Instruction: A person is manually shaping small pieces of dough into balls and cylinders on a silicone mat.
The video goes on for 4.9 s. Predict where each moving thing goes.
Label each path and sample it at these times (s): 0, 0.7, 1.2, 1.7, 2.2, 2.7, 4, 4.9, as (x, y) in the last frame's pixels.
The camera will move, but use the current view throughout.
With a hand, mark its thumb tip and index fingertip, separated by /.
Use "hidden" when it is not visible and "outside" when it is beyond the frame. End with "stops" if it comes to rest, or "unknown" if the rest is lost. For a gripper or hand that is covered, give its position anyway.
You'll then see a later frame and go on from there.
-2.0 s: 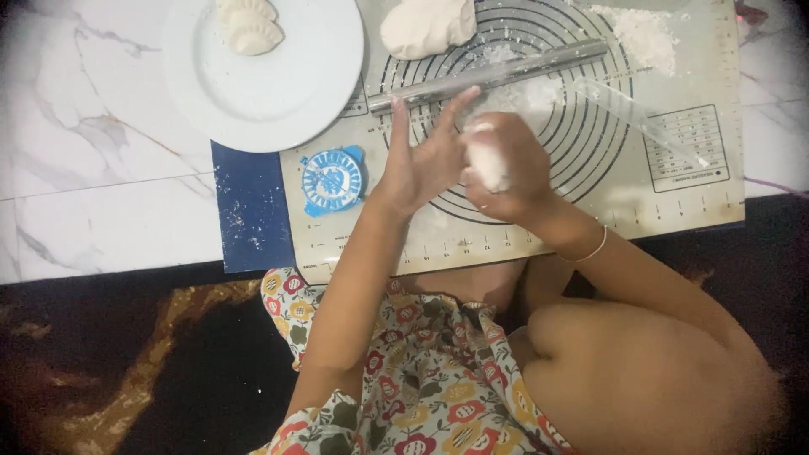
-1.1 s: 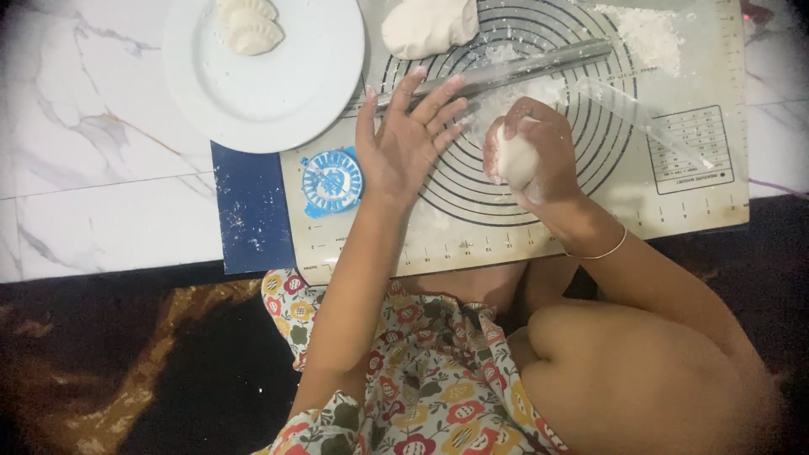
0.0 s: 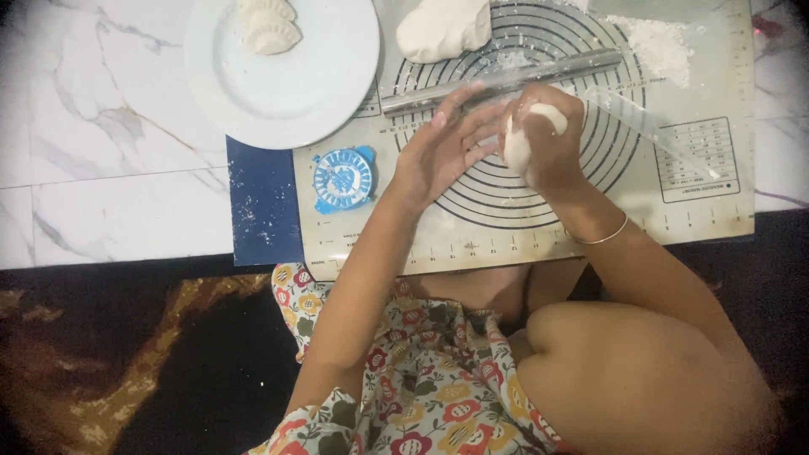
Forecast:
small piece of white dough: (523, 139) (432, 121) (432, 145) (435, 153) (434, 158) (470, 164) (512, 143) (497, 153)
left hand: (447, 120)/(482, 84) (393, 82)/(441, 68) (409, 92)/(436, 131) (411, 95)/(438, 143) (400, 96)/(439, 147) (484, 173)/(482, 108) (404, 122)/(450, 118) (402, 118)/(450, 118)
right hand: (521, 122)/(521, 129) (496, 159)/(470, 114) (523, 155)/(478, 136) (514, 153)/(476, 145) (496, 133)/(466, 129) (490, 137)/(445, 137) (508, 150)/(501, 122) (468, 165)/(480, 140)

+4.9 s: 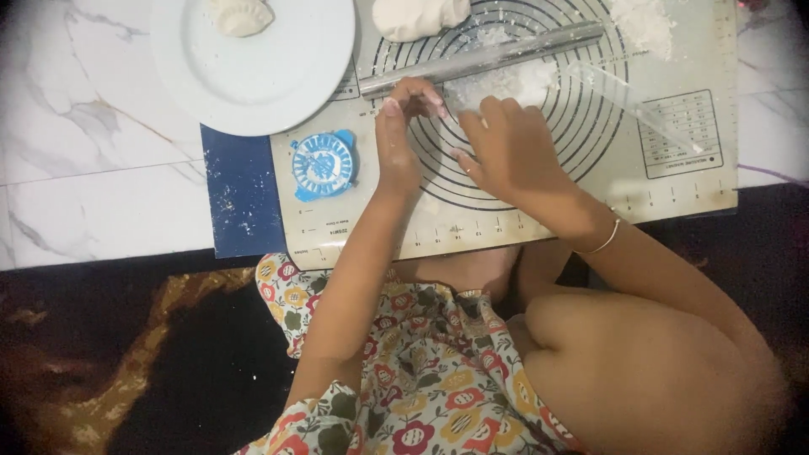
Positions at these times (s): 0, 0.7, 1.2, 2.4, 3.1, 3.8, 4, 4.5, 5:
small piece of white dough: (487, 136) (476, 134) (476, 133) (493, 138) (478, 143) (473, 137) (472, 137) (491, 112) (450, 101)
left hand: (388, 102)/(438, 101) (390, 96)/(438, 102) (388, 94)/(437, 101) (371, 88)/(429, 95) (380, 86)/(436, 97) (384, 86)/(437, 98) (382, 86)/(437, 99) (402, 88)/(442, 91) (417, 81)/(464, 70)
right hand: (457, 151)/(469, 123) (452, 124)/(466, 121) (452, 114)/(467, 122) (476, 164)/(482, 110) (444, 143)/(471, 125) (458, 127)/(478, 132) (458, 126)/(476, 132) (461, 108)/(487, 112) (485, 90)/(453, 81)

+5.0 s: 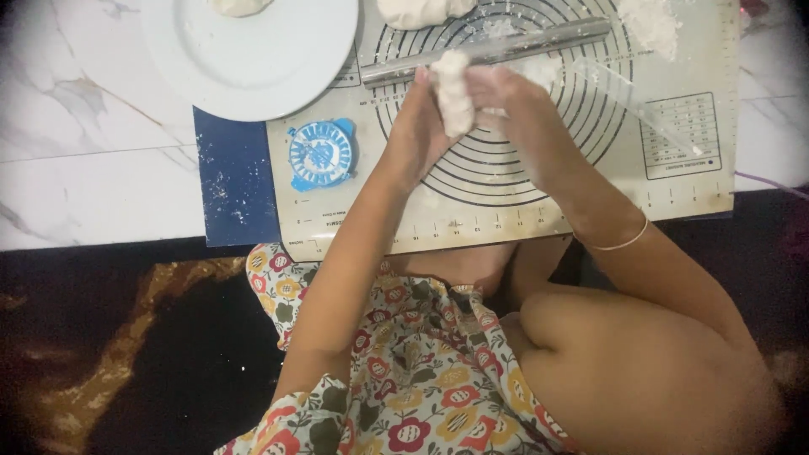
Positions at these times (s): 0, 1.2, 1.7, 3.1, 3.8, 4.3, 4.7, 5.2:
small piece of white dough: (454, 94) (418, 119) (420, 116) (411, 117) (404, 107) (394, 123) (397, 128) (404, 114)
left hand: (421, 72)/(468, 63) (406, 73)/(428, 107) (417, 72)/(434, 108) (372, 57)/(420, 98) (354, 57)/(409, 77) (332, 68)/(394, 109) (348, 64)/(394, 116) (328, 74)/(407, 82)
right hand: (491, 83)/(458, 73) (532, 95)/(499, 106) (532, 94)/(498, 102) (530, 100)/(496, 113) (525, 102)/(493, 114) (521, 104)/(487, 120) (517, 109)/(483, 126) (515, 111)/(483, 129)

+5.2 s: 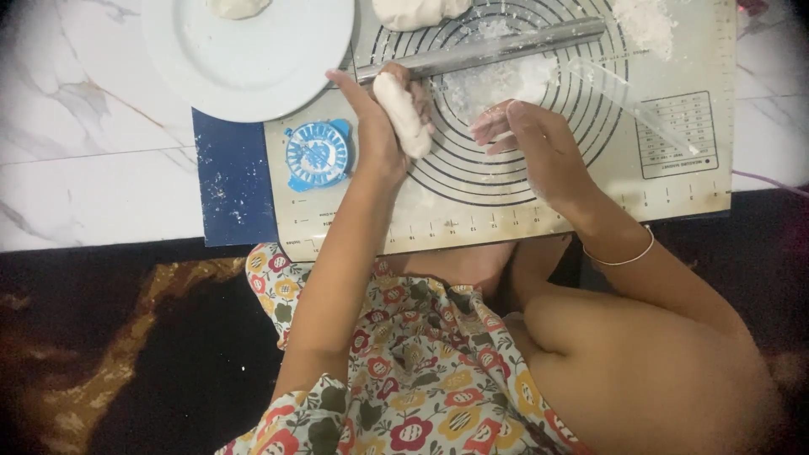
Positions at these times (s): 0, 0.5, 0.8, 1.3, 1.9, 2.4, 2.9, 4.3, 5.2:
small piece of white dough: (402, 115) (394, 127) (393, 126) (416, 88) (394, 121) (398, 123) (516, 104) (481, 138) (481, 138)
steel rolling pin: (480, 52) (480, 52) (480, 52) (480, 52) (480, 52) (480, 52) (479, 58) (486, 119) (492, 114)
left hand: (327, 75)/(405, 83) (316, 78)/(392, 104) (313, 81)/(391, 102) (355, 57)/(416, 51) (319, 75)/(390, 88) (334, 79)/(397, 91) (551, 152)/(506, 95) (464, 105)/(441, 79) (478, 111)/(450, 43)
right hand: (513, 111)/(481, 129) (511, 111)/(479, 131) (511, 110)/(479, 130) (511, 111)/(479, 130) (510, 112)/(479, 131) (513, 109)/(481, 130) (538, 50)/(538, 42) (499, 117)/(496, 99) (504, 81)/(519, 35)

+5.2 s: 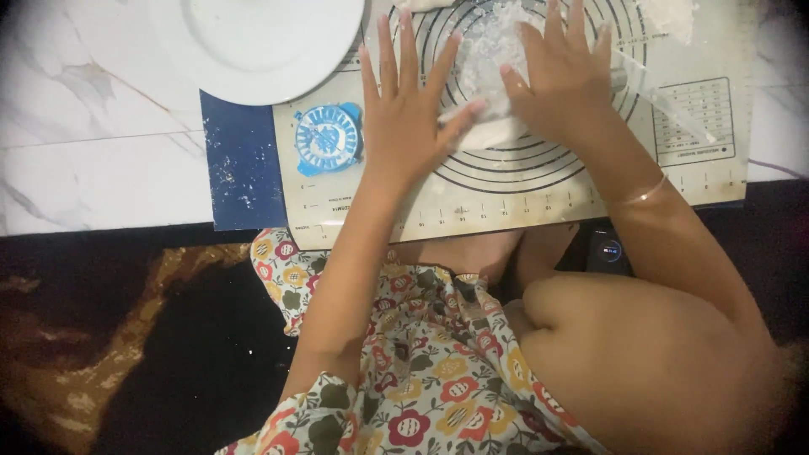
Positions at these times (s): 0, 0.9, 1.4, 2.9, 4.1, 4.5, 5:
steel rolling pin: (497, 106) (492, 135) (496, 117) (496, 117) (496, 106) (496, 135) (496, 127)
left hand: (483, 103)/(454, 33) (492, 161)/(464, 88) (484, 133)/(445, 55) (488, 127)/(445, 41) (488, 104)/(438, 26) (494, 156)/(450, 75) (492, 142)/(446, 60)
right hand: (509, 72)/(525, 25) (519, 112)/(523, 75) (500, 87)/(516, 30) (502, 89)/(515, 35) (516, 58)/(514, 5) (525, 102)/(528, 58) (531, 71)/(531, 35)

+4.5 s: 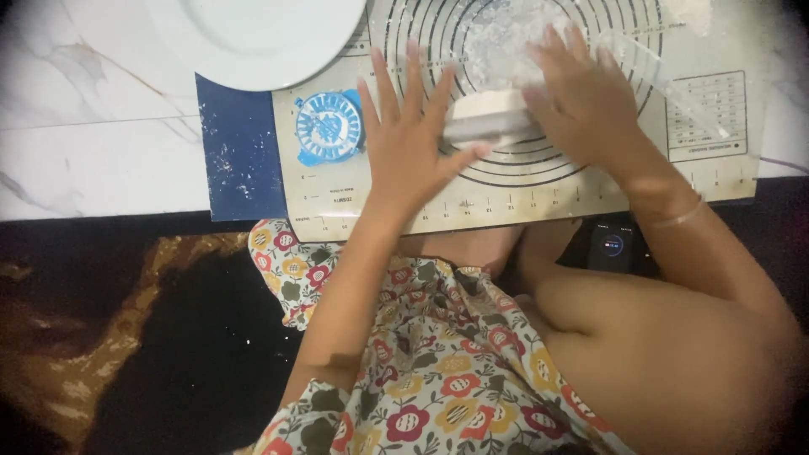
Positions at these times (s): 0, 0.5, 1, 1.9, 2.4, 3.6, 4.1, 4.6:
steel rolling pin: (498, 124) (499, 116) (502, 101) (503, 140) (502, 115) (504, 111) (508, 149) (506, 105)
left hand: (495, 145)/(453, 60) (493, 131)/(449, 44) (486, 90)/(436, 10) (499, 185)/(457, 95) (501, 136)/(452, 41) (504, 128)/(455, 33) (500, 194)/(462, 105) (496, 123)/(449, 28)
right hand: (529, 90)/(533, 44) (536, 58)/(538, 21) unknown

